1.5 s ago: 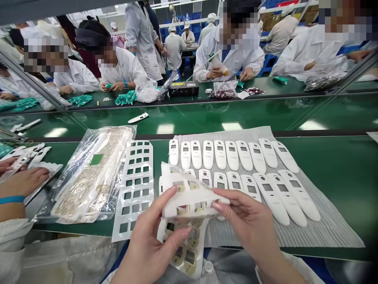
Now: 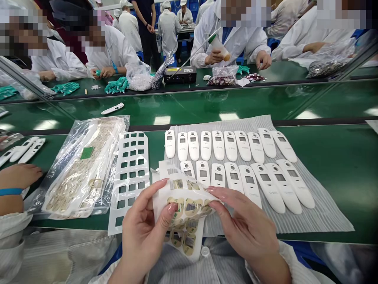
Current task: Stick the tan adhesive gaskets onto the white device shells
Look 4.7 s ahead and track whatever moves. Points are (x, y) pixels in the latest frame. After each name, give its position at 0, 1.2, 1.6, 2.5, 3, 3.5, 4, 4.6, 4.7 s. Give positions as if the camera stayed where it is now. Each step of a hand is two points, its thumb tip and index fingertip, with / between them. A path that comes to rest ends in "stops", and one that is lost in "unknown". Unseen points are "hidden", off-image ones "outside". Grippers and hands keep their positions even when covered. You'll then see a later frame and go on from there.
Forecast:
white backing sheet of tan gaskets: (184, 207) (170, 196) (169, 129) (182, 153) stops
tan adhesive gasket: hidden (207, 211) (207, 172) (204, 172) stops
left hand: (175, 202)/(164, 183) (157, 181)/(163, 163) (192, 170)/(179, 152) (208, 188)/(190, 168) (208, 187)/(191, 168) stops
right hand: (217, 202)/(215, 197) (209, 208)/(216, 210) (207, 162)/(213, 167) (206, 165)/(211, 169) stops

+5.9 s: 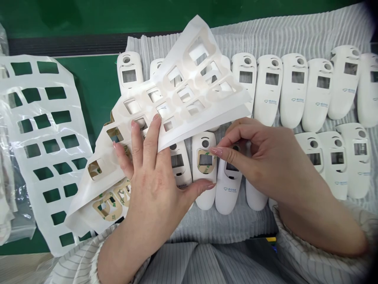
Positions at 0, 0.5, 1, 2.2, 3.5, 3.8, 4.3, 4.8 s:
white backing sheet of tan gaskets: (161, 118) (161, 122) (159, 125) (63, 146) hidden hidden hidden (152, 137)
tan adhesive gasket: (206, 161) (204, 161) (203, 160) (255, 24) outside stops
white device shell: (204, 170) (204, 170) (204, 170) (255, 14) outside stops
left hand: (212, 181)/(181, 152) (211, 180)/(179, 155) (212, 179)/(176, 155) (168, 161)/(100, 110) unknown
right hand: (212, 148)/(220, 154) (212, 148)/(218, 152) (211, 147)/(216, 152) outside unknown

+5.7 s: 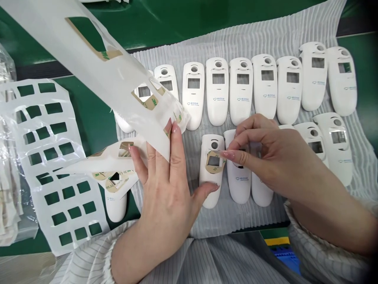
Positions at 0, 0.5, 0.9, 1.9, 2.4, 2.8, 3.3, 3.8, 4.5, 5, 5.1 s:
white backing sheet of tan gaskets: (130, 106) (132, 108) (132, 104) (138, 122) (72, 125) hidden hidden hidden (198, 229) (198, 165) (195, 159)
tan adhesive gasket: (214, 162) (214, 162) (215, 161) (214, 162) outside hidden hidden hidden hidden hidden hidden
white device shell: (211, 171) (211, 171) (211, 171) (211, 171) outside hidden hidden hidden hidden hidden hidden
left hand: (217, 184)/(176, 126) (218, 183)/(177, 126) (219, 182)/(178, 125) (215, 182)/(177, 127) (174, 175)/(100, 129) unknown
right hand: (219, 150)/(227, 155) (217, 148)/(226, 156) (220, 151)/(225, 155) (213, 155)/(221, 140) outside outside unknown

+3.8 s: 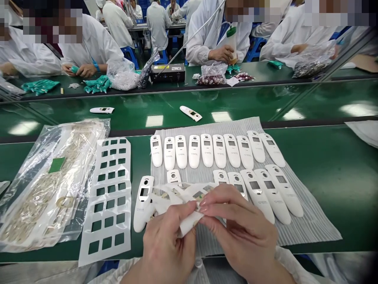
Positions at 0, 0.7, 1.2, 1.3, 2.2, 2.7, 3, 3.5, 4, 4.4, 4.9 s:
white backing sheet of tan gaskets: (183, 204) (195, 191) (197, 178) (195, 175) (188, 159) (185, 153) stops
tan adhesive gasket: hidden hidden (231, 229) (241, 220) (227, 184) (225, 185) stops
left hand: (189, 214)/(196, 206) (195, 206)/(200, 193) (200, 188)/(198, 169) (196, 184)/(197, 167) (227, 197)/(209, 162) (230, 198)/(209, 163) stops
right hand: (206, 211)/(202, 217) (221, 214)/(215, 218) (246, 230)/(252, 237) (256, 214)/(263, 218) (227, 174)/(232, 178) (226, 176)/(231, 180) (226, 176)/(231, 180) (227, 176)/(232, 181) (223, 179)/(229, 180) (223, 182)/(229, 179) (223, 187)/(229, 180)

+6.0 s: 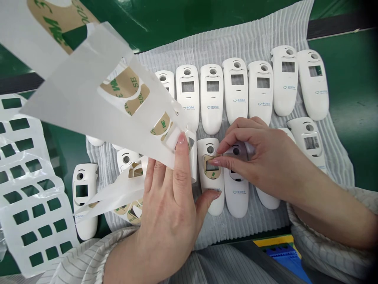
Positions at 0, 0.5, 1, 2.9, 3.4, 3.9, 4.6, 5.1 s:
white device shell: (211, 177) (211, 177) (211, 177) outside hidden hidden hidden hidden
right hand: (210, 158)/(219, 157) (210, 153)/(219, 156) (210, 153)/(219, 155) outside unknown

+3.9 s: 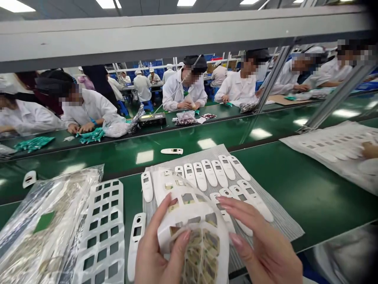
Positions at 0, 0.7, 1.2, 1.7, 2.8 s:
white backing sheet of tan gaskets: (194, 233) (210, 236) (213, 210) (219, 222) (219, 236)
left hand: (183, 222)/(169, 198) (203, 232)/(193, 202) unknown
right hand: (232, 233)/(224, 211) (226, 211)/(227, 196) (236, 220)/(242, 201) (237, 226)/(242, 210) (240, 222)/(239, 216)

